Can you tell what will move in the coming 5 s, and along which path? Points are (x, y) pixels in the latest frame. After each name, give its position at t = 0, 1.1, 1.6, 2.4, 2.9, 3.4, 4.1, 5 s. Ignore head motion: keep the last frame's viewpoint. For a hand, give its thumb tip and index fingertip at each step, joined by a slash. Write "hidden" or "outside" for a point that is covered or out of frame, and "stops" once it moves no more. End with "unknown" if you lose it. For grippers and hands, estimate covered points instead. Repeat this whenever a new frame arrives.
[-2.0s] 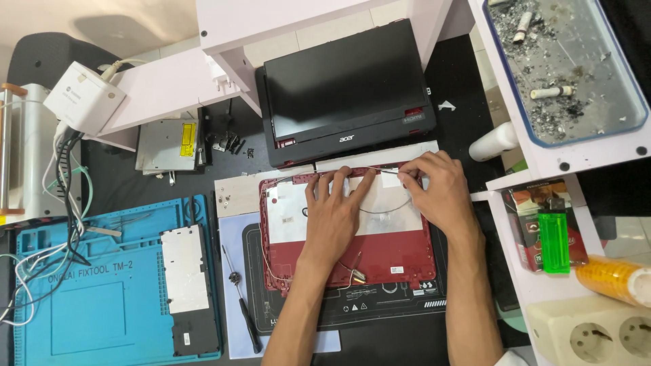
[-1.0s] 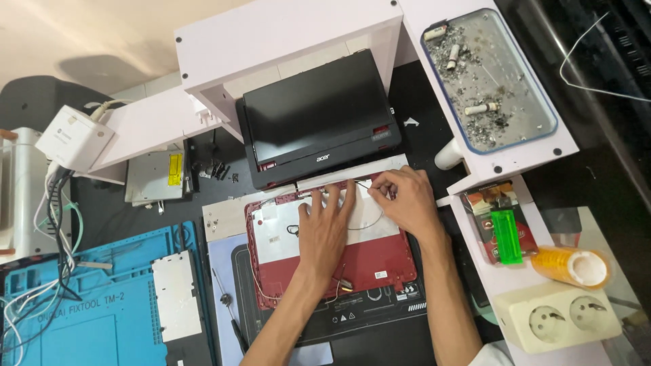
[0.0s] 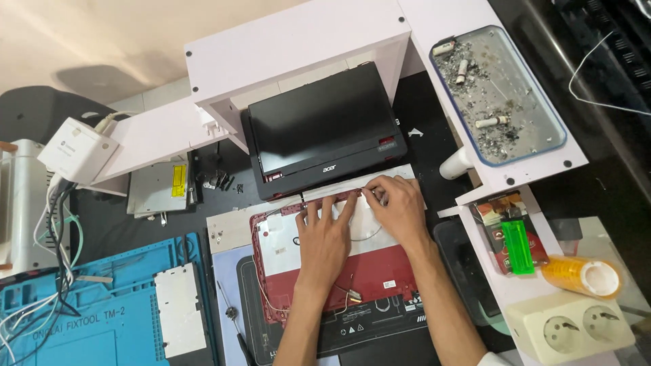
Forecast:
thin black laptop cable: (370, 196) (372, 191) (372, 191) (375, 196) (384, 195) (392, 193) stops
left hand: (339, 225)/(351, 192) (334, 226)/(351, 192) (334, 228)/(354, 194) (331, 230)/(354, 194) (348, 233)/(355, 196) (369, 214)/(368, 191) (375, 215)/(377, 186) (373, 215)/(378, 191)
right hand: (365, 192)/(369, 191) (370, 191)/(373, 188) (370, 190)/(373, 188) (373, 196)/(376, 192) (384, 194)/(384, 190) (392, 190)/(392, 186) stops

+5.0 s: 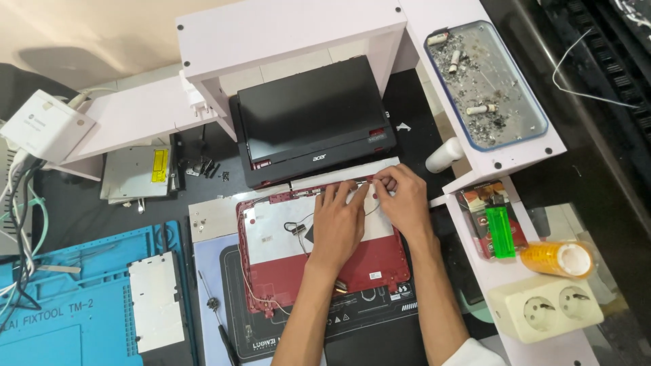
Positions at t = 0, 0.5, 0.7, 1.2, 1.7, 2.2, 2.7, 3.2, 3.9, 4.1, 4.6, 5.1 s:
thin black laptop cable: (376, 184) (378, 180) (383, 179) (384, 186) (390, 184) (389, 180) (387, 175) (389, 175) (386, 174) (384, 173) (386, 174) (389, 175)
left hand: (359, 206)/(366, 183) (357, 206)/(362, 176) (357, 204)/(362, 174) (362, 200)/(367, 175) (362, 204)/(376, 175) (363, 204)/(375, 177) (364, 203)/(376, 173) (362, 202)/(374, 172) (364, 203)/(377, 173) (363, 204)/(376, 174) (362, 204)/(374, 174) (365, 202)/(377, 170)
right hand: (376, 181)/(376, 176) (380, 181)/(379, 173) (381, 184)/(384, 173) (383, 190)/(390, 185) (393, 181)/(397, 179) (389, 175)/(391, 173) (387, 168)/(391, 166) (393, 172)/(394, 170) (387, 170)/(390, 168) (384, 168)/(388, 165) (388, 168)/(389, 166) (392, 170)/(393, 170)

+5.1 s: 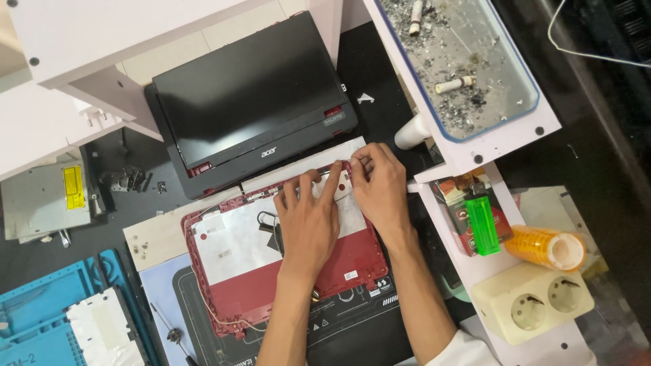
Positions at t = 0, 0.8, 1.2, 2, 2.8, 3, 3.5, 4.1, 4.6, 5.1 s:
thin black laptop cable: (352, 167) (349, 172) (352, 179) (357, 185) (364, 190) (362, 192) (360, 193) (364, 194) stops
left hand: (329, 201)/(337, 163) (332, 199)/(342, 161) (329, 203)/(343, 165) (321, 210)/(344, 170) (326, 212)/(353, 173) (328, 210)/(357, 175) (329, 209)/(357, 176) (330, 209)/(355, 182) (327, 210)/(349, 180) (326, 214)/(356, 187)
right hand: (354, 160)/(356, 160) (350, 174)/(357, 175) (354, 184)/(359, 181) (361, 183)/(362, 180) (367, 193)/(370, 187) (365, 196)/(369, 191) (363, 200)/(363, 193) (368, 197)/(368, 192) (365, 201)/(366, 194) (368, 201)/(369, 198)

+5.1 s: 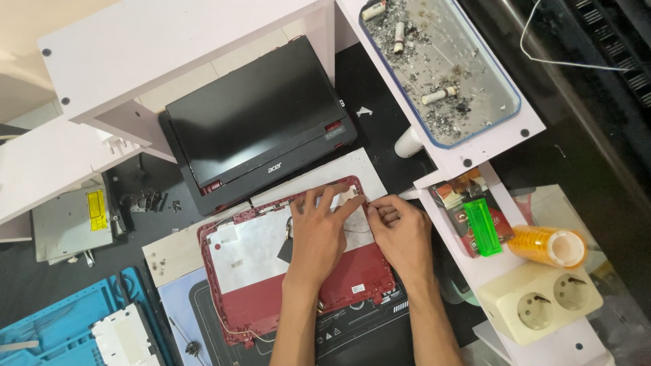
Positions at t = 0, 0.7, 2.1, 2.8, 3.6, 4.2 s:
thin black laptop cable: (367, 207) (364, 211) (367, 221) (374, 223) (374, 226) (373, 237)
left hand: (333, 224)/(360, 197) (334, 224)/(361, 201) (348, 221)/(360, 210) (349, 221)/(360, 208) (351, 230)/(372, 217) (348, 237)/(373, 220)
right hand: (373, 209)/(374, 206) (366, 215)/(368, 212) (370, 226)/(370, 219) (381, 229)/(380, 220) (378, 235)/(380, 224) (377, 248)/(375, 233)

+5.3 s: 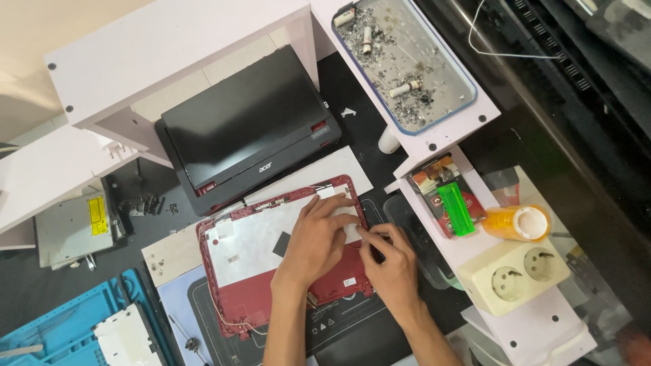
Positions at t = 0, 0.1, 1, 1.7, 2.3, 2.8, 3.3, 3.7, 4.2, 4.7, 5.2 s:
thin black laptop cable: (360, 231) (360, 229) (369, 233) (373, 234) (376, 230) (370, 239) (370, 240) (373, 242) (375, 246) (372, 246) (375, 251)
left hand: (339, 233)/(358, 223) (342, 232)/(359, 219) (344, 239)/(364, 228) (343, 244)/(366, 230) (344, 248)/(368, 232) (344, 247)/(365, 232) (344, 249)/(367, 238) (348, 247)/(367, 237) (350, 248)/(368, 235) (352, 250)/(369, 237) (347, 245)/(370, 235)
right hand: (364, 242)/(360, 225) (365, 241)/(360, 224) (370, 238)/(376, 223) (376, 239)/(382, 225) (380, 237)/(381, 223) (374, 246)/(374, 234) (374, 252)/(372, 237) (381, 250)/(380, 238) (382, 256)/(379, 241) (381, 261)/(376, 241) (382, 265)/(379, 248)

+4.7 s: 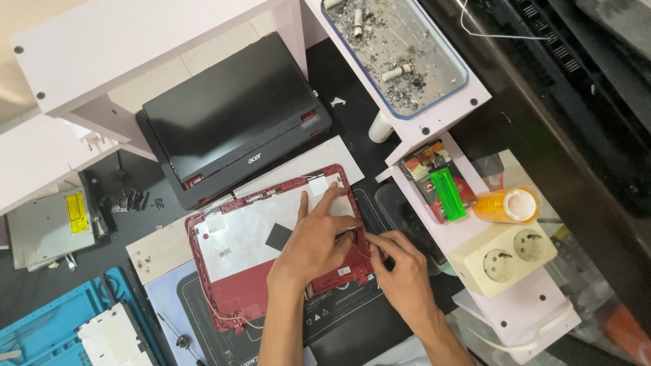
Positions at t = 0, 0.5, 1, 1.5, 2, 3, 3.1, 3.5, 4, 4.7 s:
thin black laptop cable: (365, 236) (368, 241) (368, 244) (368, 245) (369, 252) (374, 256) stops
left hand: (345, 241)/(361, 227) (340, 236)/(362, 225) (337, 238)/(362, 226) (358, 236)/(355, 210) (355, 227)/(346, 203) (353, 262)/(367, 240) (354, 263)/(367, 239) (350, 266)/(366, 239) (351, 267)/(364, 241) (355, 265)/(368, 245)
right hand: (374, 250)/(368, 231) (375, 255)/(372, 238) (377, 260)/(371, 241) (380, 262)/(372, 241) (379, 268)/(373, 249) (379, 270)/(375, 252) stops

